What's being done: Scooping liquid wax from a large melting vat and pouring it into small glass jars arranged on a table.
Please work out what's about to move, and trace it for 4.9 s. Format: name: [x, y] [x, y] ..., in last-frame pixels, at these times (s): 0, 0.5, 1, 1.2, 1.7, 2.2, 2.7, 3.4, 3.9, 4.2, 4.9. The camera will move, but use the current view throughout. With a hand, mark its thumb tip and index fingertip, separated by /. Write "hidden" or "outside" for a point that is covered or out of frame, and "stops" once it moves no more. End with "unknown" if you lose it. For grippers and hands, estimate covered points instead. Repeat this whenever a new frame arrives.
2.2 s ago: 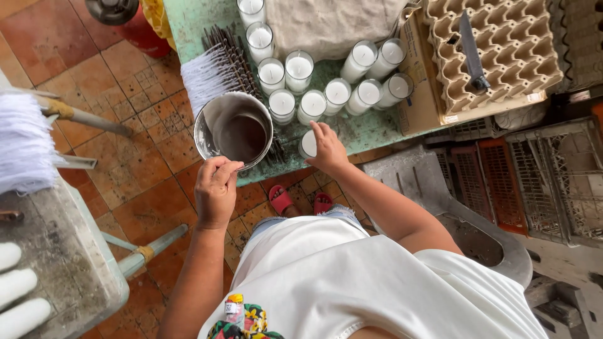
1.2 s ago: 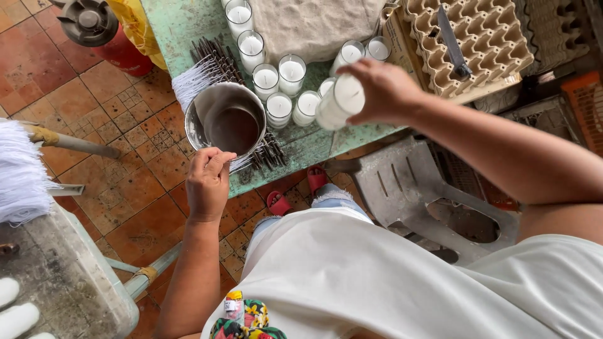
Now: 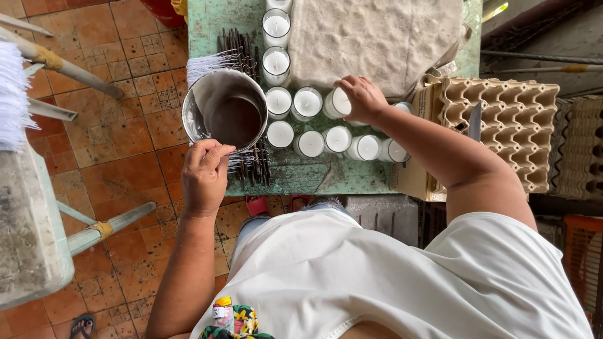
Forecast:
metal pouring pot: [224, 111] [226, 110] [226, 110] [226, 111] [211, 121] [204, 146] [201, 164] [209, 188] [198, 196] [189, 212] outside
glass jar of white wax: [307, 104] [307, 104] [307, 104] [307, 104] [301, 104] [308, 100] [319, 165] [288, 177] [296, 174] [296, 168] [234, 233]
left hand: [224, 149]/[233, 149] [227, 147]/[235, 148] [228, 147]/[234, 148] [228, 147]/[234, 148] [217, 159]/[223, 159] [210, 181]/[216, 178] [201, 198]/[207, 199] [206, 220]/[210, 223] [203, 229]/[206, 231] [202, 242]/[202, 242] outside
right hand: [346, 119]/[334, 85] [344, 124]/[329, 92] [342, 124]/[327, 92] [344, 124]/[326, 91] [300, 125]/[298, 79] [311, 116]/[306, 77] [331, 190]/[317, 136] [289, 194]/[287, 161] [287, 200]/[315, 166] [283, 189]/[298, 161] [247, 261]/[223, 220]

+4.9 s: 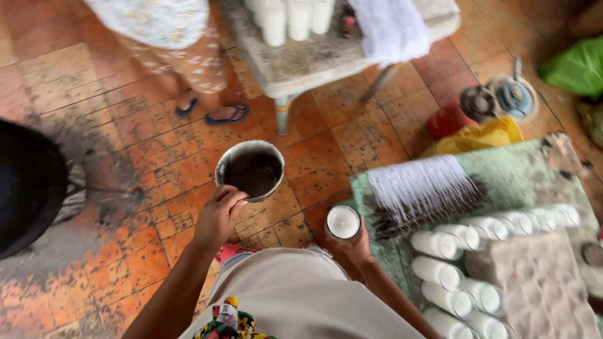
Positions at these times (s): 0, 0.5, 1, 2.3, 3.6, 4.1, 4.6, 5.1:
metal pouring pot: [250, 170] [43, 238] outside outside outside outside outside outside
glass jar of white wax: [343, 223] [176, 192] [41, 157] outside outside outside outside outside
left hand: [245, 203]/[246, 199] [63, 267]/[61, 261] outside outside outside outside outside outside
right hand: [321, 241]/[353, 211] [162, 228]/[166, 177] [39, 188]/[17, 148] outside outside outside outside outside

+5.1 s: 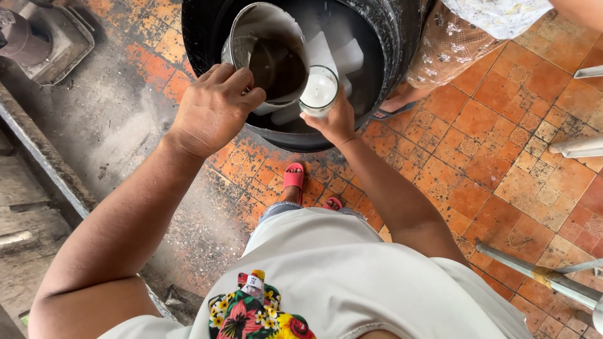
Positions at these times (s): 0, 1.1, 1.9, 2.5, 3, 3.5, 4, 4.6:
metal pouring pot: [267, 55] [270, 60] [268, 58] [269, 58] [269, 57] [269, 58] [234, 43] [271, 83]
glass jar of white wax: [318, 90] [318, 91] [318, 92] [318, 92] [317, 91] [318, 92] [318, 94] [347, 90]
left hand: [240, 89]/[247, 102] [244, 92]/[250, 110] [246, 90]/[250, 109] [249, 88]/[253, 109] [249, 88]/[253, 108] [242, 90]/[249, 106] [223, 87]/[227, 91] [254, 97]/[255, 102]
right hand: [301, 115]/[327, 82] [302, 116]/[327, 82] [302, 117]/[327, 83] [301, 117]/[328, 81] [301, 116]/[327, 80] [302, 117]/[328, 82] [302, 114]/[328, 81] [321, 107]/[359, 70]

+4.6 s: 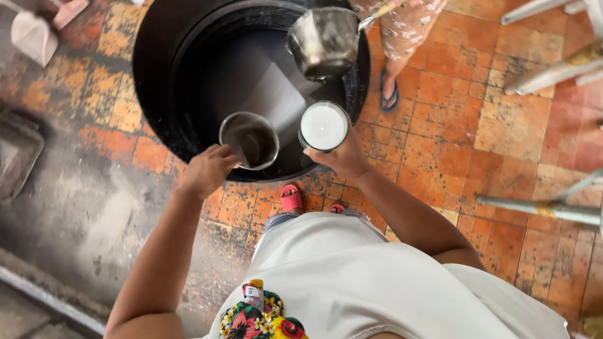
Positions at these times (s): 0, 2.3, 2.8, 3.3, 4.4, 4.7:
metal pouring pot: [249, 141] hidden hidden [547, 237] outside outside
glass jar of white wax: [324, 127] outside outside outside outside outside
right hand: [306, 151]/[328, 105] outside outside outside outside outside

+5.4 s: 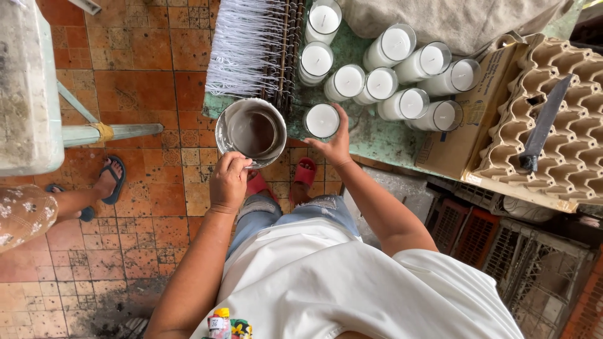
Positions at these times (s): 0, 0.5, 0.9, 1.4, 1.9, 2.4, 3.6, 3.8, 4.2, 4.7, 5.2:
metal pouring pot: [251, 133] [248, 114] [236, 103] [222, 85] [220, 69] [227, 75] [226, 78] [230, 72] [226, 67] [207, 59] [219, 61]
glass jar of white wax: [321, 121] [324, 118] [326, 121] [359, 91] [386, 23] [361, 37] [352, 45] [355, 46] [360, 46] stops
glass jar of white wax: [322, 22] [322, 22] [322, 22] [322, 22] [322, 22] [322, 22] [322, 22] [322, 22] [321, 24] outside [322, 115]
left hand: [245, 163]/[248, 165] [232, 146]/[236, 146] [219, 132]/[220, 134] [210, 117]/[210, 118] [211, 108]/[217, 104] [228, 113]/[231, 115] [230, 116]/[232, 119] [227, 113]/[234, 108] [225, 111]/[230, 106] [202, 104]/[210, 98] [211, 102]/[212, 103]
right hand: [303, 141]/[339, 104] [305, 142]/[335, 97] [307, 140]/[330, 105] [334, 121]/[364, 59] [371, 42]/outside [356, 51]/outside [336, 47]/outside [304, 32]/outside [305, 35]/outside [297, 17]/outside [312, 134]/[343, 79]

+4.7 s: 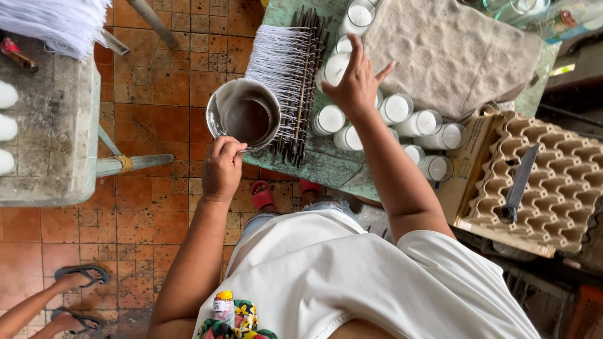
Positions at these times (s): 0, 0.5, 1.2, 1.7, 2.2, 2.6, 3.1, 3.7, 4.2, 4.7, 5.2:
metal pouring pot: [243, 115] [251, 116] [260, 123] [257, 124] [224, 127] [162, 187] [132, 315] outside outside outside outside
glass jar of white wax: [335, 72] [339, 166] [329, 164] [328, 166] [320, 167] [275, 161] [174, 279] outside outside outside outside
left hand: [234, 150]/[243, 146] [240, 148]/[242, 149] [247, 151]/[247, 154] [244, 153]/[246, 155] [225, 161]/[225, 161] [186, 215]/[187, 214] [171, 322]/[166, 324] outside outside outside outside
right hand: [319, 85]/[353, 36] [331, 182]/[359, 141] [318, 175]/[340, 152] [310, 181]/[346, 158] [299, 186]/[311, 156] [263, 202]/[238, 144] [174, 313]/[134, 286] outside outside outside outside

